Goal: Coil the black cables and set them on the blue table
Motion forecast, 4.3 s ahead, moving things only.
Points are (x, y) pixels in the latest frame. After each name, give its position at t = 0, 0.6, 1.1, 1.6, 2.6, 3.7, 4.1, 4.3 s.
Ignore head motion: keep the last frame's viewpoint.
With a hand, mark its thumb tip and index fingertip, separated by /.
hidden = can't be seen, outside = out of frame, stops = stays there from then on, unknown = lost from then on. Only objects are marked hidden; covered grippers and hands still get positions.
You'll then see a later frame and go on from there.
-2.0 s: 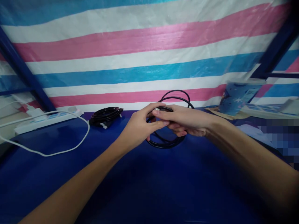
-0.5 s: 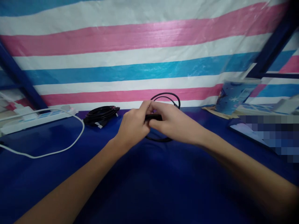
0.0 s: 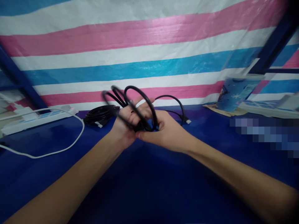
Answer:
black HDMI cable: (138, 109) (140, 103) (155, 103) (147, 126) (124, 107) (159, 132) (156, 118) (144, 106)
right hand: (141, 131)/(134, 126) (135, 118)/(141, 128) (156, 93)/(163, 100) (146, 110)/(154, 115) (136, 148)/(121, 105) (162, 118)/(148, 115) (158, 107)/(153, 104) (154, 92)/(150, 97)

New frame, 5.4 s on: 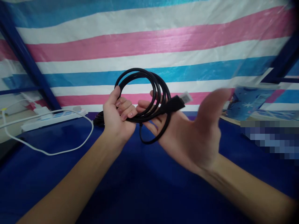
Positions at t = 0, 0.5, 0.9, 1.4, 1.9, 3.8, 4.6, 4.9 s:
black HDMI cable: (144, 100) (181, 95) (167, 113) (174, 121) (180, 120) (195, 113) stops
black HDMI cable: (99, 119) (99, 119) (99, 119) (99, 119) (99, 119) (87, 90) (147, 124) (147, 125)
left hand: (118, 88)/(117, 106) (145, 102)/(145, 106) (162, 110)/(164, 111) (162, 124)/(156, 119) (155, 129)/(155, 127) (72, 79)/(74, 87) (138, 111)/(133, 117) (138, 107)/(132, 115)
right hand: (182, 88)/(144, 103) (187, 88)/(188, 87) (169, 108)/(167, 106) (175, 114)/(180, 113) (189, 105)/(197, 99) (165, 118)/(163, 120) (163, 113)/(160, 104) (166, 118)/(161, 114)

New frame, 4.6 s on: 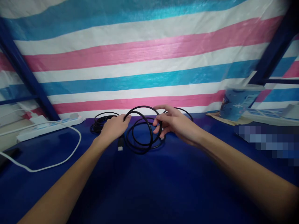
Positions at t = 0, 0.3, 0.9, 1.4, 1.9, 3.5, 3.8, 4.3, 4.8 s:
black HDMI cable: (143, 129) (143, 130) (144, 119) (141, 141) (146, 144) (143, 132) (146, 131) (144, 146) (141, 137)
left hand: (133, 116)/(129, 122) (132, 113)/(127, 121) (134, 112)/(144, 116) (138, 118)/(149, 95) (145, 123)/(146, 122) unknown
right hand: (156, 118)/(153, 109) (160, 123)/(156, 119) (135, 145)/(130, 128) (138, 144)/(155, 145) (140, 137)/(140, 139) (138, 156)/(134, 155) (131, 148)/(149, 155) (136, 132)/(141, 138) (138, 129)/(144, 103)

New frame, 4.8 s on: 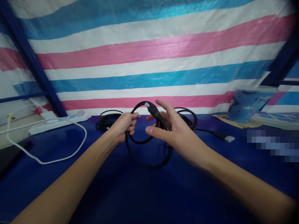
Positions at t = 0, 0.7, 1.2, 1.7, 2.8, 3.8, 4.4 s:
black HDMI cable: (149, 135) (157, 148) (158, 141) (151, 121) (156, 132) (156, 134) (158, 127)
left hand: (140, 114)/(139, 118) (151, 126)/(154, 122) (153, 120)/(156, 118) (144, 114)/(147, 113) (149, 113)/(154, 114) (159, 121)/(166, 119) (163, 124)/(164, 128)
right hand: (146, 127)/(151, 101) (149, 137)/(152, 130) (144, 131)/(150, 143) (143, 154)/(138, 138) (158, 129)/(155, 124) (165, 128)/(157, 125) (166, 111)/(165, 114)

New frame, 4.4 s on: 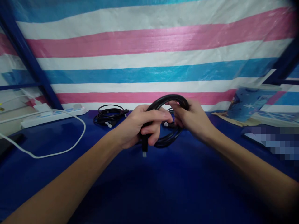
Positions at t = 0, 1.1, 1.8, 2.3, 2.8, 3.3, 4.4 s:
black HDMI cable: (164, 121) (133, 134) (156, 130) (155, 124) (155, 119) (165, 131) (173, 135)
left hand: (171, 117)/(173, 122) (146, 105)/(141, 119) (148, 113)/(148, 117) unknown
right hand: (171, 105)/(169, 108) (142, 170)/(134, 149) (177, 95)/(154, 112) (183, 99)/(150, 107) (155, 116)/(153, 120) (173, 112)/(168, 102) (178, 114)/(161, 96)

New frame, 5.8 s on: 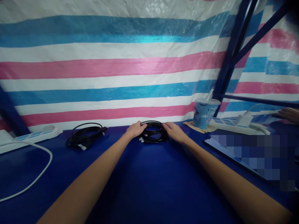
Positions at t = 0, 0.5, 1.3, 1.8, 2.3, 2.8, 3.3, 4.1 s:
black HDMI cable: (152, 129) (154, 129) (153, 128) (150, 133) (149, 133) (144, 134) stops
black HDMI cable: (86, 133) (86, 133) (86, 133) (86, 133) (86, 133) (91, 133) (53, 111) (134, 141)
left hand: (146, 124)/(142, 124) (146, 127)/(143, 124) (149, 121)/(146, 120) (146, 126)/(146, 120) (146, 143)/(145, 137) (93, 137)/(91, 137) (48, 106)/(56, 116) (122, 136)/(121, 139)
right hand: (164, 123)/(161, 126) (164, 127)/(161, 125) (151, 131)/(150, 131) (150, 134)/(149, 133) (149, 146)/(146, 142) (147, 132)/(145, 127) (147, 130)/(145, 128) (144, 124)/(140, 130)

